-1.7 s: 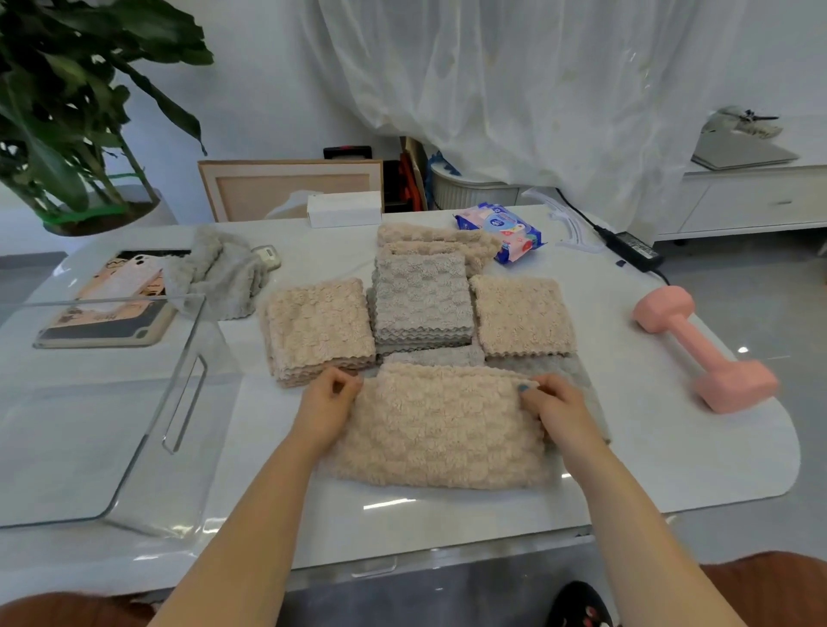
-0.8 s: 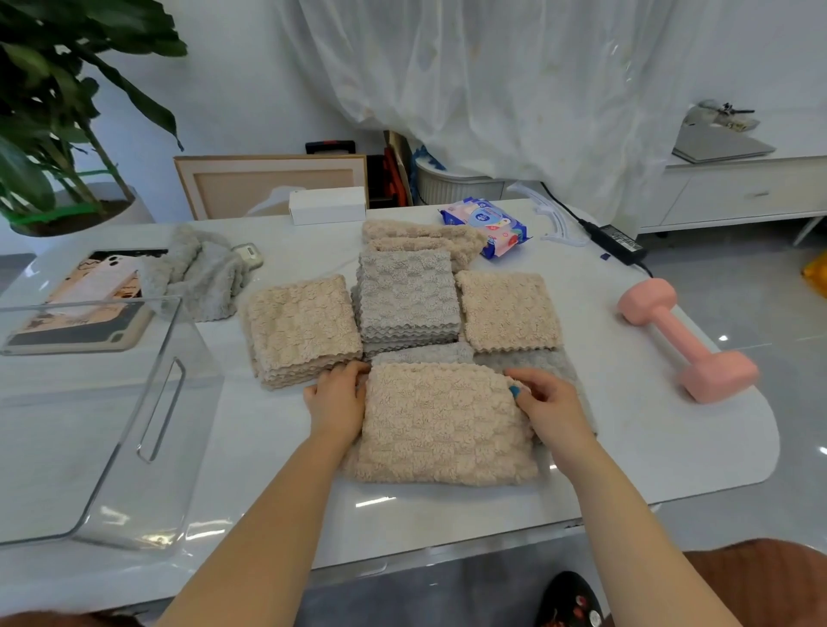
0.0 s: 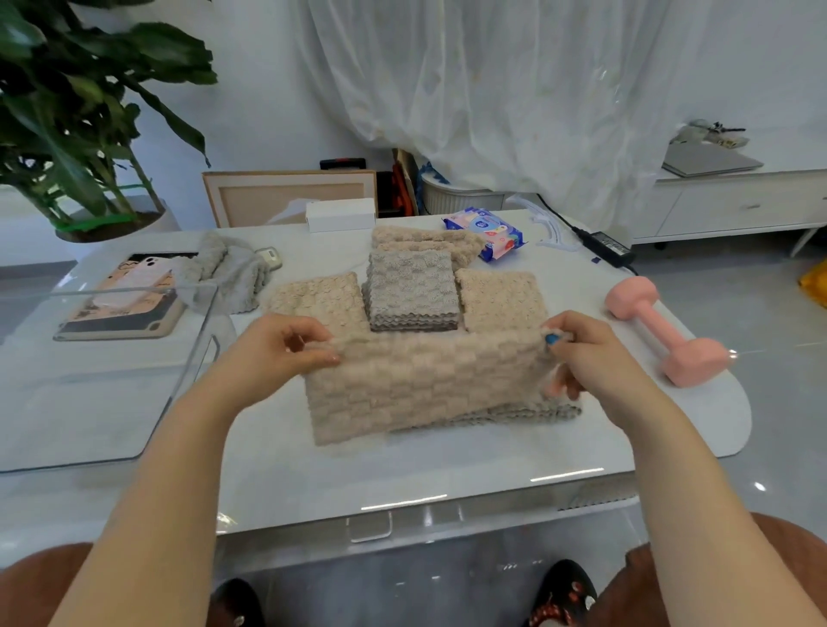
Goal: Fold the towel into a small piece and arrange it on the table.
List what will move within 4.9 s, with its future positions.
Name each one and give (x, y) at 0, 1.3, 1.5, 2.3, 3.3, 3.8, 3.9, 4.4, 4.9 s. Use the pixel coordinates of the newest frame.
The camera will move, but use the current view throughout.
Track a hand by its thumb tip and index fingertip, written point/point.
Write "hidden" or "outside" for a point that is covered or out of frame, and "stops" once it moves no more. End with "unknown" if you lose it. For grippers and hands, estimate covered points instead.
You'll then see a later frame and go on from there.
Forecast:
beige textured towel: (433, 379) (462, 444) (477, 442) (437, 440) (446, 456) (363, 427) (338, 397) (332, 389) (328, 389)
left hand: (343, 354)/(339, 354) (391, 443)/(399, 441) (433, 441)/(432, 425) (426, 437)/(442, 413) (406, 458)/(396, 401) (316, 385)/(321, 396) (298, 367)/(291, 380) (302, 369)/(293, 338) (310, 363)/(303, 345)
right hand: (556, 343)/(541, 335) (564, 462)/(570, 432) (578, 440)/(582, 393) (442, 486)/(426, 380) (465, 442)/(479, 420) (389, 410)/(400, 375) (362, 379)/(375, 337) (365, 395)/(356, 359) (356, 387)/(361, 355)

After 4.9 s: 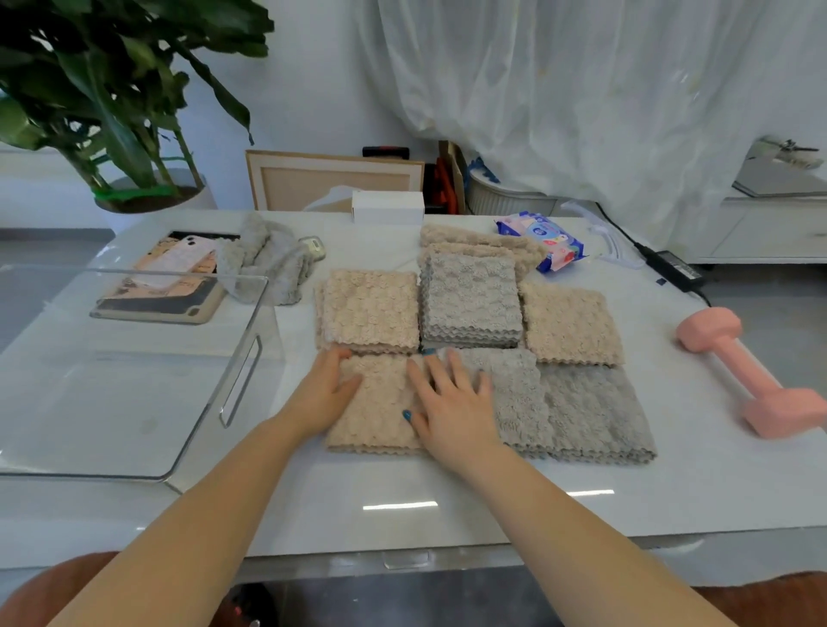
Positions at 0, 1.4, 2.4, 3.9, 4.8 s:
gray textured towel: (265, 260) (265, 260) (440, 242) (564, 441) (542, 436)
left hand: (359, 372)/(351, 350) (324, 285)/(294, 289) (446, 169)/(464, 132) (479, 386)/(481, 401) (466, 376)/(442, 350)
right hand: (411, 406)/(415, 368) (456, 350)/(465, 316) (440, 323)/(487, 274) (697, 412)/(671, 429) (626, 396)/(638, 409)

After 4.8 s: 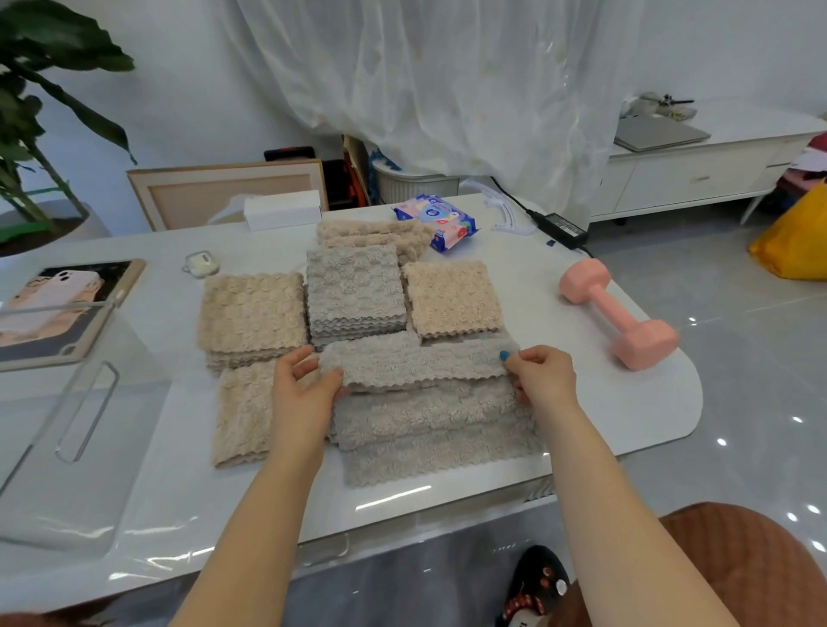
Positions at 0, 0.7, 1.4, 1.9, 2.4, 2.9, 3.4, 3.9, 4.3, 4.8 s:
gray textured towel: (429, 407) (442, 417) (440, 418) (437, 421) (448, 369) (434, 393) (425, 483) (401, 489) (399, 501) (383, 397)
left hand: (335, 365)/(311, 344) (361, 453)/(332, 435) (360, 442)/(344, 465) (353, 447)/(339, 450) (320, 376)/(331, 358) (285, 345)/(272, 349) (312, 431)/(326, 414) (298, 449)/(295, 441) (287, 460)/(306, 435) (268, 441)/(300, 409)
right hand: (501, 355)/(511, 366) (552, 428)/(555, 430) (539, 421)/(546, 425) (538, 436)/(541, 425) (569, 372)/(554, 343) (563, 349)/(560, 325) (498, 407)/(518, 412) (493, 418)/(492, 413) (501, 453)/(494, 446) (512, 424)/(490, 419)

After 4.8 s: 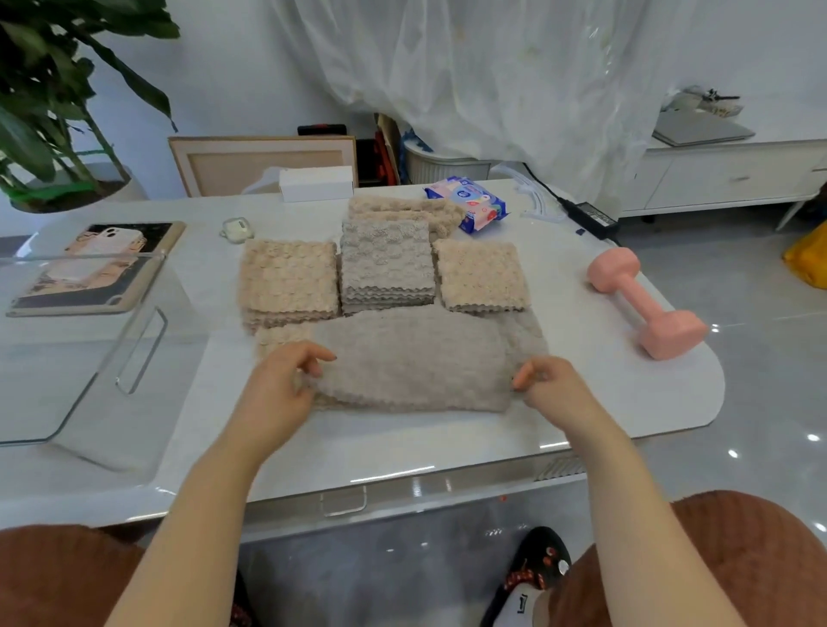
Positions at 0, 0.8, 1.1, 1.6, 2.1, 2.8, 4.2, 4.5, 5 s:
gray textured towel: (413, 359) (405, 364) (404, 349) (357, 374) (369, 376) (522, 321) (482, 350) (490, 363) (490, 363)
left hand: (303, 392)/(336, 364) (493, 393)/(502, 385) (460, 373)/(490, 356) (318, 386)/(303, 372) (333, 390)/(301, 380) (483, 350)/(503, 332) (465, 312)/(458, 302) (420, 245)/(408, 222) (412, 264)/(401, 241)
right hand: (533, 398)/(513, 390) (497, 329)/(505, 324) (489, 293)/(471, 284) (317, 320)/(319, 318) (339, 326)/(333, 325) (588, 342)/(571, 322) (520, 299)/(518, 295) (461, 227)/(457, 227) (422, 223)/(426, 223)

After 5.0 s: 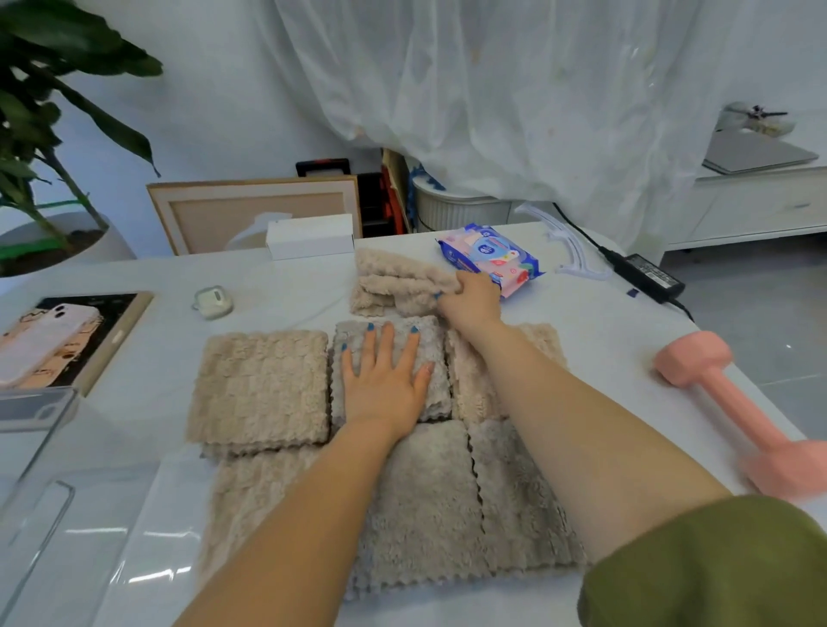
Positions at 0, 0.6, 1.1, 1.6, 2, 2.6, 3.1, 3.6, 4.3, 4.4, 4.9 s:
beige textured towel: (404, 283) (436, 360) (434, 451) (371, 487) (357, 496) (384, 485) (430, 516) (403, 500) (402, 495) (399, 496) (405, 498)
left hand: (426, 360)/(412, 325) (428, 314)/(440, 305) (424, 393)/(426, 384) (307, 416)/(317, 394) (220, 392)/(155, 463) (167, 434)/(153, 465) (254, 507)/(229, 440) (277, 472)/(258, 512) (294, 516)/(262, 552) (274, 505)/(263, 537) (304, 524)/(267, 525)
right hand: (438, 299)/(442, 296) (506, 420)/(469, 365) (509, 417)/(467, 384) (449, 481)/(421, 487) (481, 464)/(487, 458) (545, 470)/(569, 485) (580, 474)/(572, 437) (503, 464)/(514, 477) (513, 511)/(547, 531) (511, 515)/(533, 522) (512, 515)/(543, 511)

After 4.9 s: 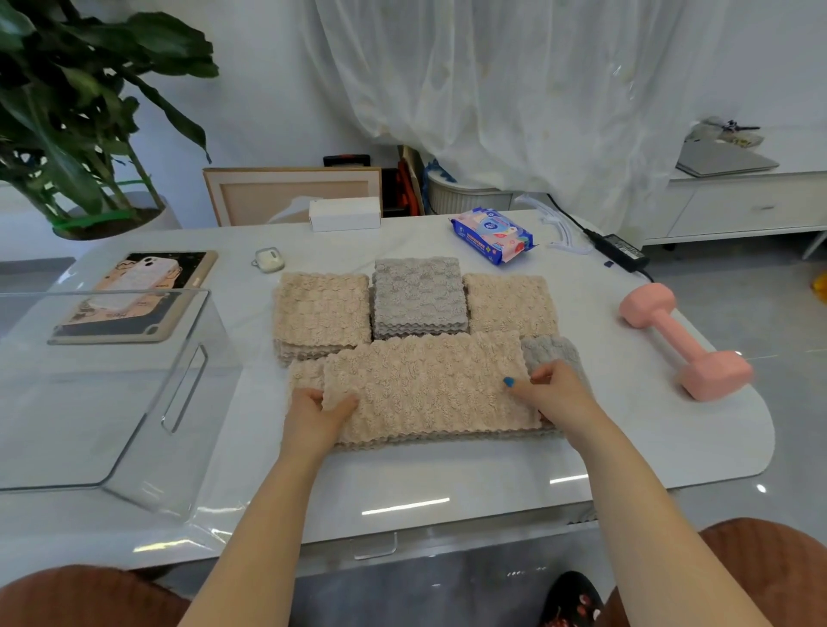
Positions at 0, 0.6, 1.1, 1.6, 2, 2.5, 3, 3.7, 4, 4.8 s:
beige textured towel: (429, 387) (385, 404) (348, 430) (363, 447) (322, 424) (329, 389) (334, 391) stops
left hand: (361, 392)/(331, 399) (378, 418)/(371, 366) (338, 389)/(372, 389) (339, 408)/(362, 407) (280, 408)/(313, 392) (295, 373)/(278, 373) (302, 378)/(287, 380) (306, 383)/(301, 391) (303, 386)/(276, 374) (307, 313)/(281, 317)
right hand: (505, 386)/(527, 384) (414, 372)/(410, 345) (346, 442)/(342, 395) (398, 420)/(406, 396) (374, 411)/(354, 421) (362, 345)/(378, 320) (373, 377)/(373, 361) (359, 386)/(368, 374) (359, 388)/(372, 367) (361, 318)/(357, 305)

